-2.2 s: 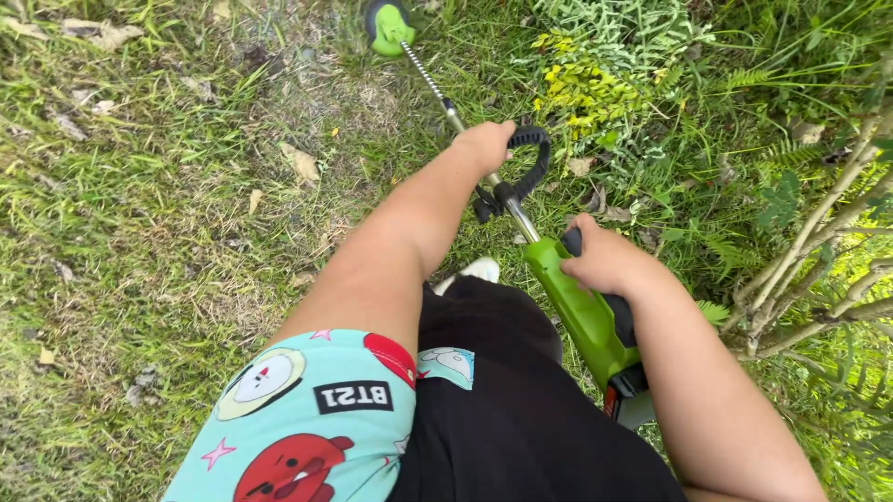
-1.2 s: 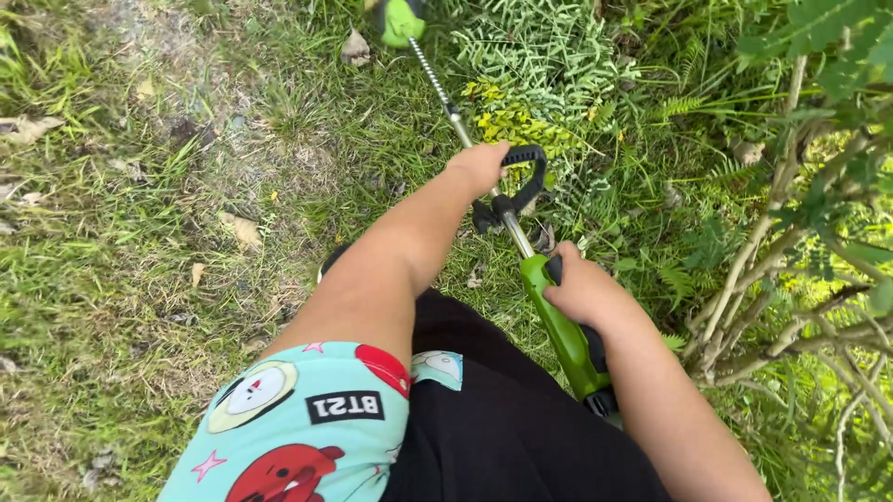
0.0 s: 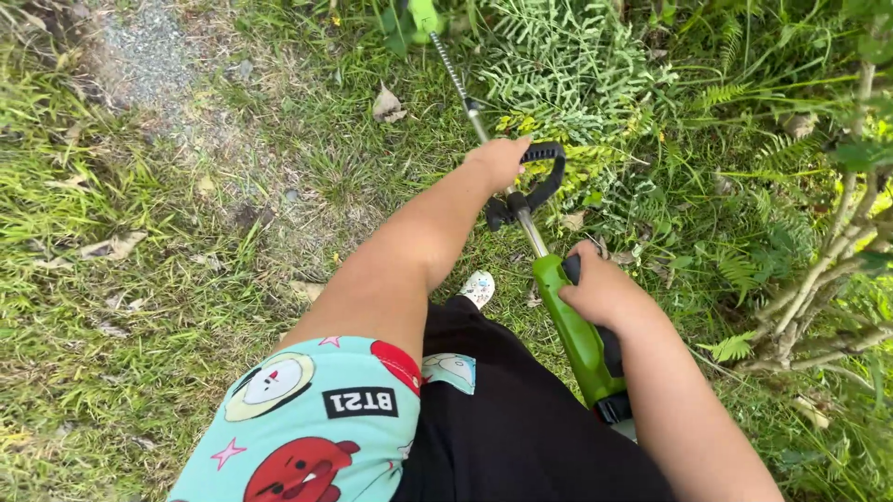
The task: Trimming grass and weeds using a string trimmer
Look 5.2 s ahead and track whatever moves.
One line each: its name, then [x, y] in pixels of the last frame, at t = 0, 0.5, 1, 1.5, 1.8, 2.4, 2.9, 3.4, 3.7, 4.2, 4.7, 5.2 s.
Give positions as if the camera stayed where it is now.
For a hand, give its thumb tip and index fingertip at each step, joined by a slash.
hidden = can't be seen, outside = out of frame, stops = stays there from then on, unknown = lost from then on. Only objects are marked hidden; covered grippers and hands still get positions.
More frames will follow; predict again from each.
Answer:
green and black string trimmer: [523, 215] [445, 182] [475, 178] [484, 181] [429, 179] [412, 196] [484, 210] [497, 224] [448, 233] [398, 242] [403, 243] [449, 215]
left hand: [523, 169]/[526, 144] [436, 136]/[428, 125] [476, 137]/[475, 117] [482, 136]/[483, 111] [420, 134]/[414, 120] [400, 156]/[393, 151] [480, 166]/[478, 150] [489, 182]/[482, 169] [428, 199]/[420, 189] [369, 199]/[357, 193] [374, 201]/[365, 194] [427, 168]/[417, 160]
right hand: [555, 292]/[570, 262] [490, 250]/[497, 215] [508, 245]/[526, 217] [516, 256]/[532, 223] [469, 244]/[479, 208] [462, 254]/[471, 219] [540, 285]/[547, 248] [553, 297]/[556, 257] [508, 291]/[504, 252] [454, 294]/[451, 252] [463, 289]/[456, 251] [508, 270]/[509, 229]

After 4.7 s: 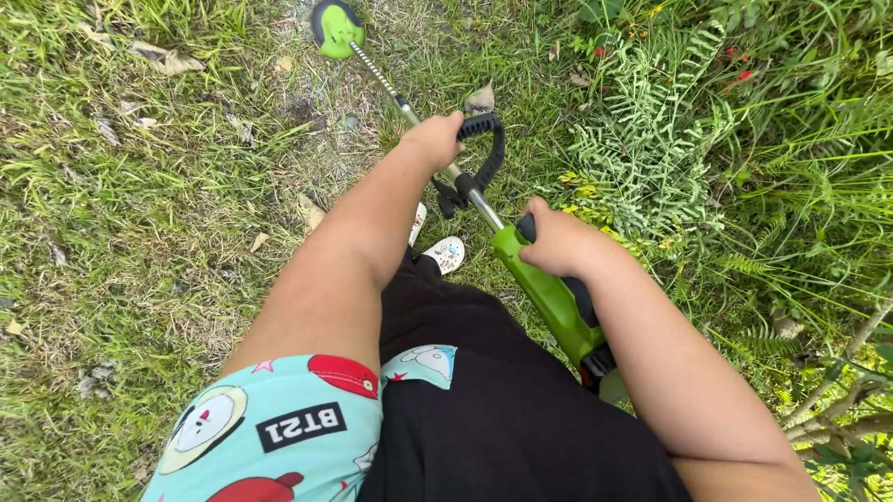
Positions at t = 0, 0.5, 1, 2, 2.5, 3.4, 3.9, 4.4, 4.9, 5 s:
green and black string trimmer: [474, 195] [527, 196] [555, 132] outside [651, 24] [612, 20] [576, 25] [622, 157] [605, 188] [598, 178]
left hand: [464, 149]/[458, 139] [526, 150]/[520, 139] [571, 94]/[576, 81] outside [664, 14]/[664, 6] [632, 5]/[634, 2] [593, 5]/[595, 1] [643, 134]/[650, 128] [622, 163]/[631, 154] [614, 151]/[623, 140]
right hand: [520, 257]/[526, 225] [564, 265]/[578, 236] [574, 200]/[592, 182] [583, 21]/[591, 15] [667, 67]/[681, 75] [623, 64]/[637, 73] [589, 84]/[604, 85] [627, 221]/[644, 219] [609, 255]/[627, 250] [608, 248]/[625, 242]

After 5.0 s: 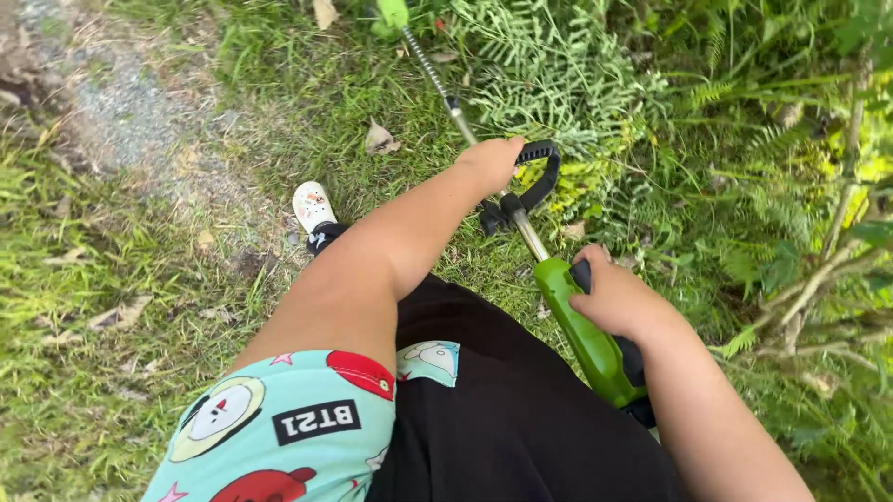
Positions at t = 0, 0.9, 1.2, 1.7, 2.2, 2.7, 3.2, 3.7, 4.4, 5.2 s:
green and black string trimmer: [518, 216] [339, 156] [357, 136] [340, 70] outside outside outside outside outside outside
left hand: [516, 171]/[516, 148] [335, 111]/[330, 105] [363, 84]/[359, 79] [341, 25]/[342, 14] outside outside outside outside outside outside
right hand: [567, 298]/[578, 267] [397, 219]/[402, 184] [404, 212]/[427, 177] [372, 141]/[399, 107] [347, 23]/outside outside outside outside outside outside

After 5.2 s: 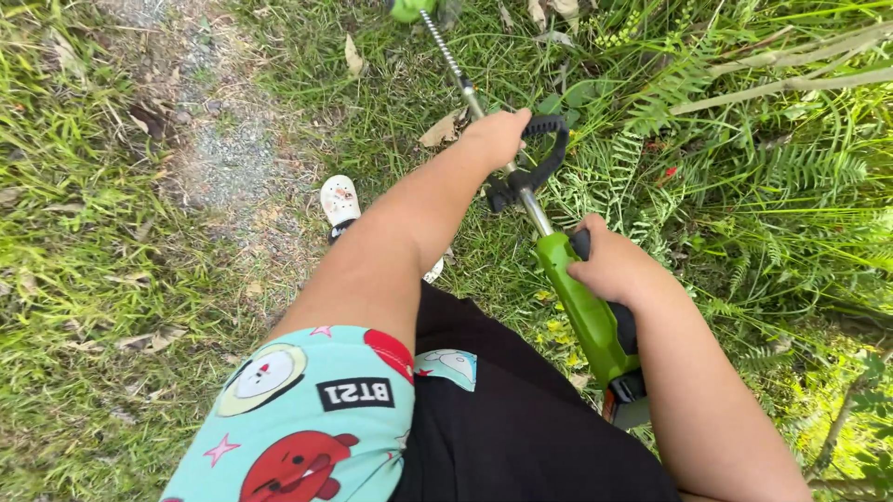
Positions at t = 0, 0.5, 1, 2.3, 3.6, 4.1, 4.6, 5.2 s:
green and black string trimmer: [525, 194] [475, 169] [390, 142] [470, 6] [582, 49] [540, 19] [574, 62] outside
left hand: [527, 147]/[523, 136] [470, 124]/[466, 110] [380, 97]/[373, 90] outside [599, 32]/[599, 27] [545, 0]/outside [589, 36]/[589, 31] outside
right hand: [569, 272]/[578, 239] [525, 244]/[532, 211] [449, 198]/[452, 167] [528, 55]/[531, 37] [607, 109]/[623, 104] [589, 80]/[594, 70] [616, 137]/[624, 123] outside

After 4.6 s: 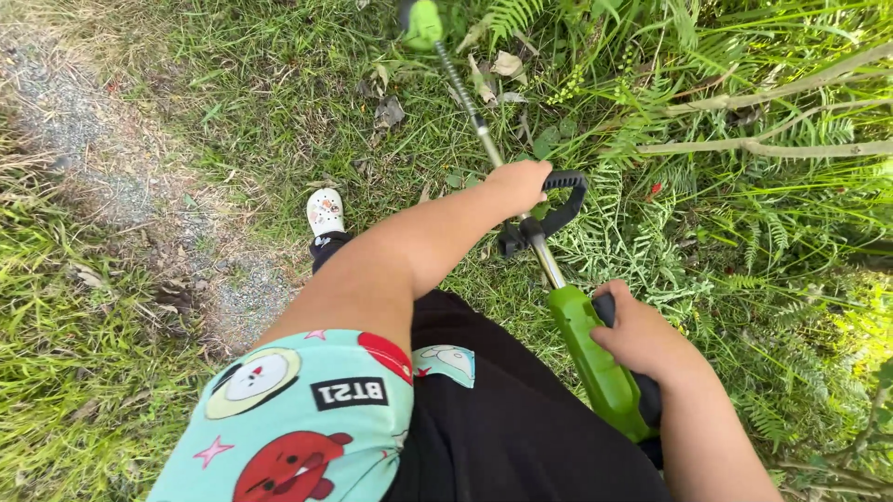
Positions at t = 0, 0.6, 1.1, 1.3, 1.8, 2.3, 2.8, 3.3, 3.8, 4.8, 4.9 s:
green and black string trimmer: [537, 240] [446, 159] [284, 104] [289, 83] [434, 54] [471, 40] outside outside outside outside outside
left hand: [543, 200]/[542, 185] [451, 111]/[442, 99] [290, 63]/[276, 54] [293, 41]/[284, 32] [453, 12]/[447, 3] outside outside outside outside outside outside
right hand: [595, 336]/[598, 301] [493, 238]/[507, 208] [337, 157]/[347, 127] [335, 141]/[349, 111] [484, 118]/[494, 96] [519, 106]/[529, 85] [357, 9]/outside outside outside outside outside

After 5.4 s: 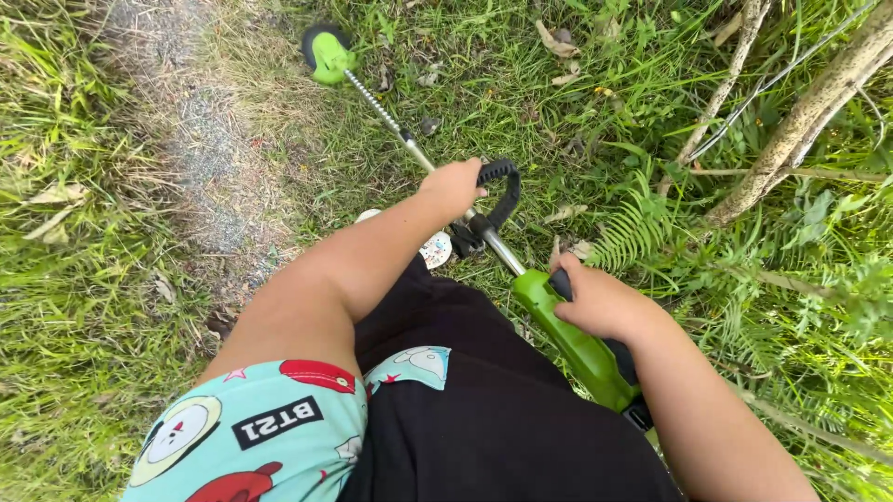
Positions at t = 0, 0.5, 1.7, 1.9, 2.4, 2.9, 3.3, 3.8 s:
green and black string trimmer: [488, 236] [549, 239] [487, 115] [519, 125] [574, 170] [514, 118] [429, 35] outside
left hand: [488, 199]/[475, 187] [556, 198]/[548, 187] [499, 81]/[493, 77] [541, 94]/[538, 89] [600, 144]/[606, 133] [522, 82]/[517, 78] outside outside
right hand: [557, 311]/[556, 278] [603, 335]/[607, 300] [523, 192]/[537, 175] [534, 207]/[557, 196] [586, 261]/[600, 247] [563, 199]/[569, 179] [483, 99]/[491, 78] [455, 21]/[479, 14]

